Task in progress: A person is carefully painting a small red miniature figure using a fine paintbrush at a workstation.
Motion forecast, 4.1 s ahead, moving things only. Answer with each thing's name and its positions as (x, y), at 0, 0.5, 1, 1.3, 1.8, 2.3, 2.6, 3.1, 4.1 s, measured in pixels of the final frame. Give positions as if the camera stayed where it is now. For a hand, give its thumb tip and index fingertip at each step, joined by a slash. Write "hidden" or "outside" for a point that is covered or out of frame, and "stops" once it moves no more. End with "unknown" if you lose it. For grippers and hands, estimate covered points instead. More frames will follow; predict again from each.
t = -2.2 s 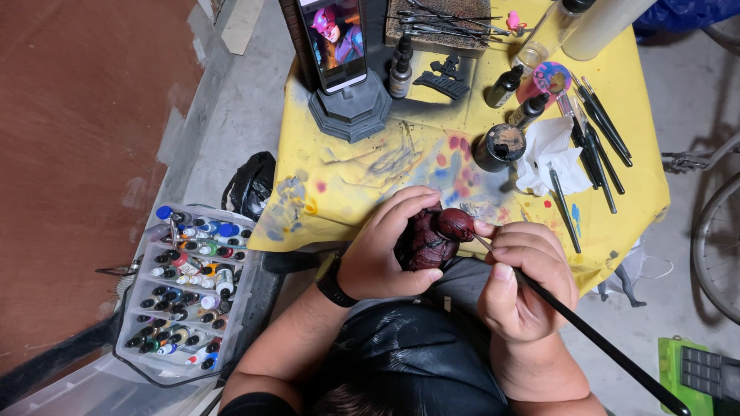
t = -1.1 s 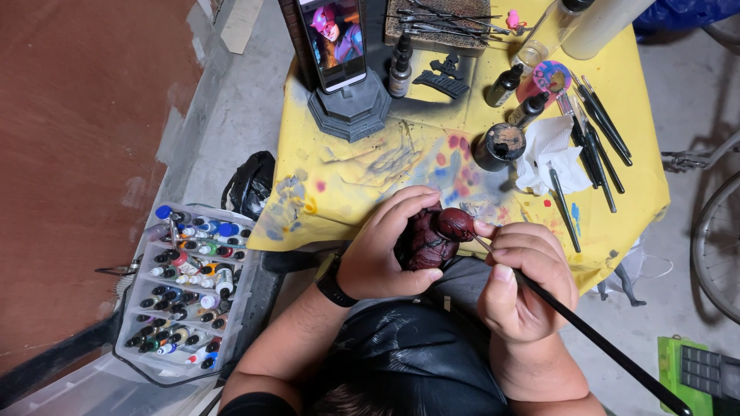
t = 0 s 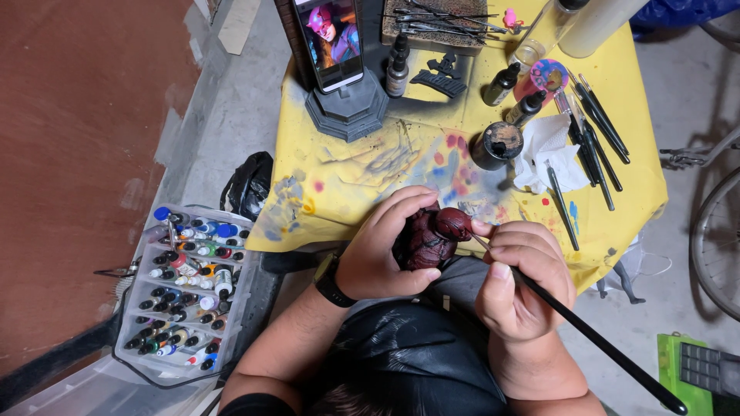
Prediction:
dark red miniature figure: (432, 239) (433, 238) (435, 235) (437, 236) (433, 204) (432, 201) (432, 200) (433, 199) (435, 207)
long black fine paintbrush: (579, 322) (583, 321) (589, 290) (609, 284) (579, 164) (563, 164) (567, 169) (567, 172) (564, 263)
left hand: (441, 269)/(434, 194) (442, 269)/(436, 194) (438, 263)/(443, 190) (436, 263)/(442, 193) (431, 221)/(441, 167) (433, 219)/(439, 163) (430, 217)/(438, 163) (428, 218)/(437, 162) (437, 239)/(437, 172)
right hand: (496, 258)/(495, 252) (500, 257)/(498, 253) (512, 244)/(505, 239) (543, 236)/(529, 226) (535, 149)/(532, 148) (523, 148)/(524, 147) (526, 154)/(525, 157) (528, 156)/(529, 160) (498, 223)/(504, 221)

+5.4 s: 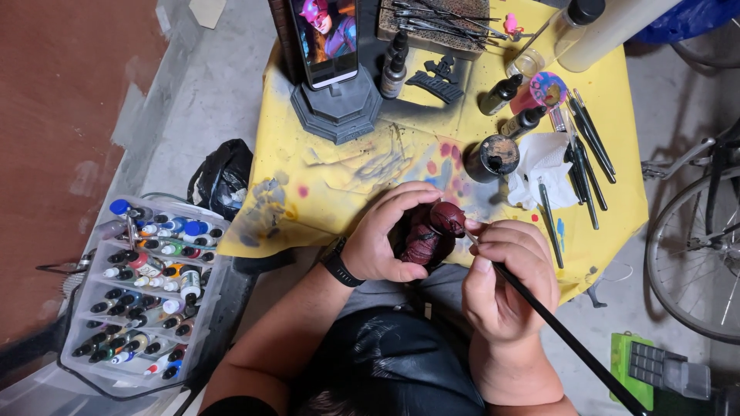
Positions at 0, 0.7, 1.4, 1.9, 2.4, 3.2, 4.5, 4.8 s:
long black fine paintbrush: (557, 326) (565, 327) (600, 313) (592, 317) (585, 318) (583, 320) stops
left hand: (429, 280)/(436, 194) (430, 280)/(433, 194) (449, 275)/(437, 195) stops
right hand: (479, 250)/(481, 250) (482, 257)/(485, 256) (509, 247)/(516, 248) (508, 247)/(512, 249) (506, 248)/(509, 250) (503, 248)/(507, 250) (501, 250)/(504, 253) (499, 250)/(502, 253)

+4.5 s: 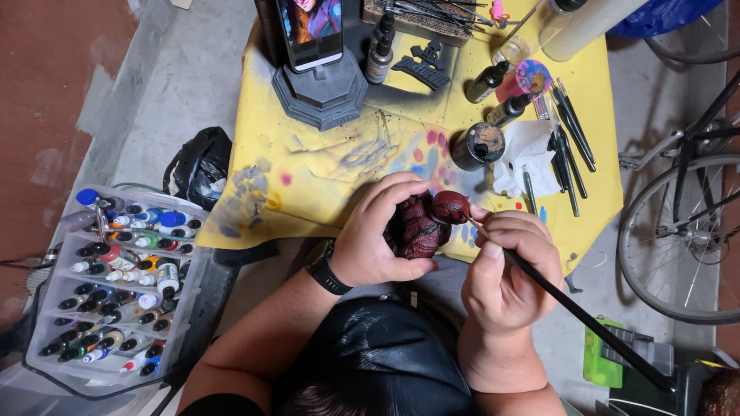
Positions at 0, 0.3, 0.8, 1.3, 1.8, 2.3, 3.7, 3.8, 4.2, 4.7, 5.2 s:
dark red miniature figure: (427, 223) (426, 223) (425, 223) (421, 235) stops
long black fine paintbrush: (569, 304) (569, 304) (572, 305) (575, 323) (573, 327) (567, 326) (562, 334) (562, 334) (574, 330) stops
left hand: (437, 261)/(428, 182) (436, 260)/(427, 183) (436, 261)/(427, 182) (430, 275)/(425, 193) (427, 273)/(425, 194) (428, 270)/(426, 194) (426, 269)/(425, 194) (426, 270)/(425, 194) (427, 276)/(425, 199) stops
right hand: (492, 235)/(494, 238) (489, 235)/(492, 238) (494, 240)/(495, 240) (494, 255)/(496, 254) (495, 267)/(493, 262) (489, 260)/(491, 256) (485, 261)/(491, 261) (485, 263)/(491, 260) (495, 267)/(497, 263) (489, 264)/(494, 260) (489, 264)/(492, 260)

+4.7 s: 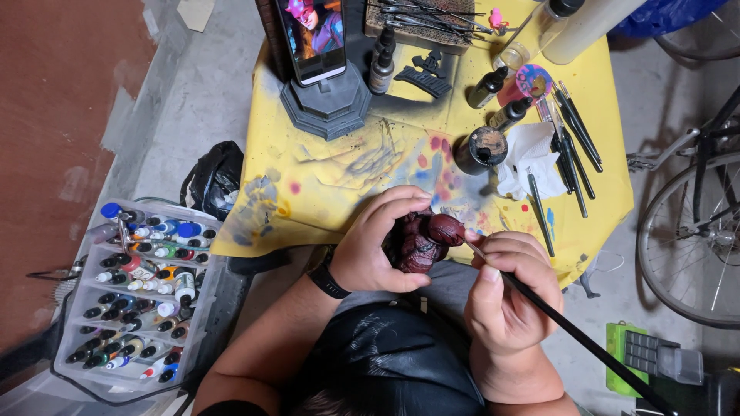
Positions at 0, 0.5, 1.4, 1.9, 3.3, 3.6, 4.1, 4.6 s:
long black fine paintbrush: (571, 328) (570, 329) (569, 330) (584, 331) (605, 293) stops
left hand: (430, 278)/(427, 203) (430, 279)/(426, 203) (429, 278)/(426, 203) (433, 280)/(426, 203) (438, 263)/(425, 198) (440, 257)/(428, 196) stops
right hand: (489, 263)/(494, 260) (488, 263)/(492, 260) (489, 265)/(491, 262) (498, 269)/(500, 266) (518, 264)/(517, 262) (509, 260)/(512, 261) stops

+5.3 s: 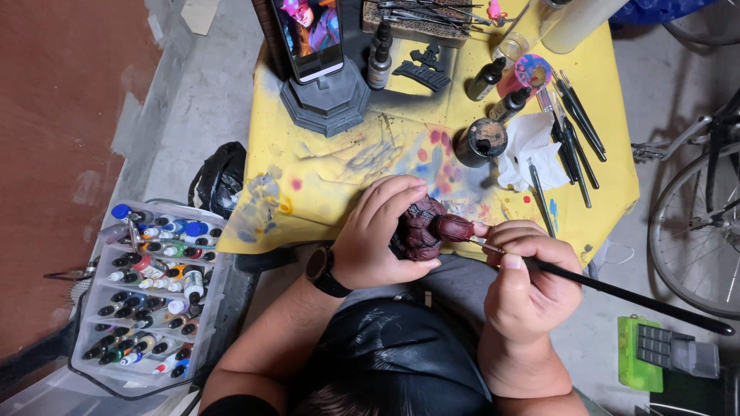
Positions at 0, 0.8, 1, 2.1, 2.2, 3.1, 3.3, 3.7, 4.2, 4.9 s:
long black fine paintbrush: (599, 284) (600, 285) (600, 285) (597, 287) (596, 287) (600, 284) (590, 280) (582, 290) (580, 335) (571, 357)
left hand: (440, 249)/(426, 189) (441, 249)/(425, 188) (440, 249)/(426, 189) (440, 248)/(424, 188) (440, 248)/(424, 187) (439, 248)/(424, 188) (437, 251)/(414, 183) (438, 261)/(413, 179) (441, 263)/(425, 188) (442, 269)/(424, 202)
right hand: (506, 250)/(511, 252) (509, 248)/(513, 252) (509, 248)/(513, 252) (507, 251)/(511, 252) (507, 250)/(510, 254) (513, 250)/(518, 252) (514, 249)/(514, 248) (497, 250)/(494, 249) (493, 279)/(491, 272) (495, 310)/(496, 302)

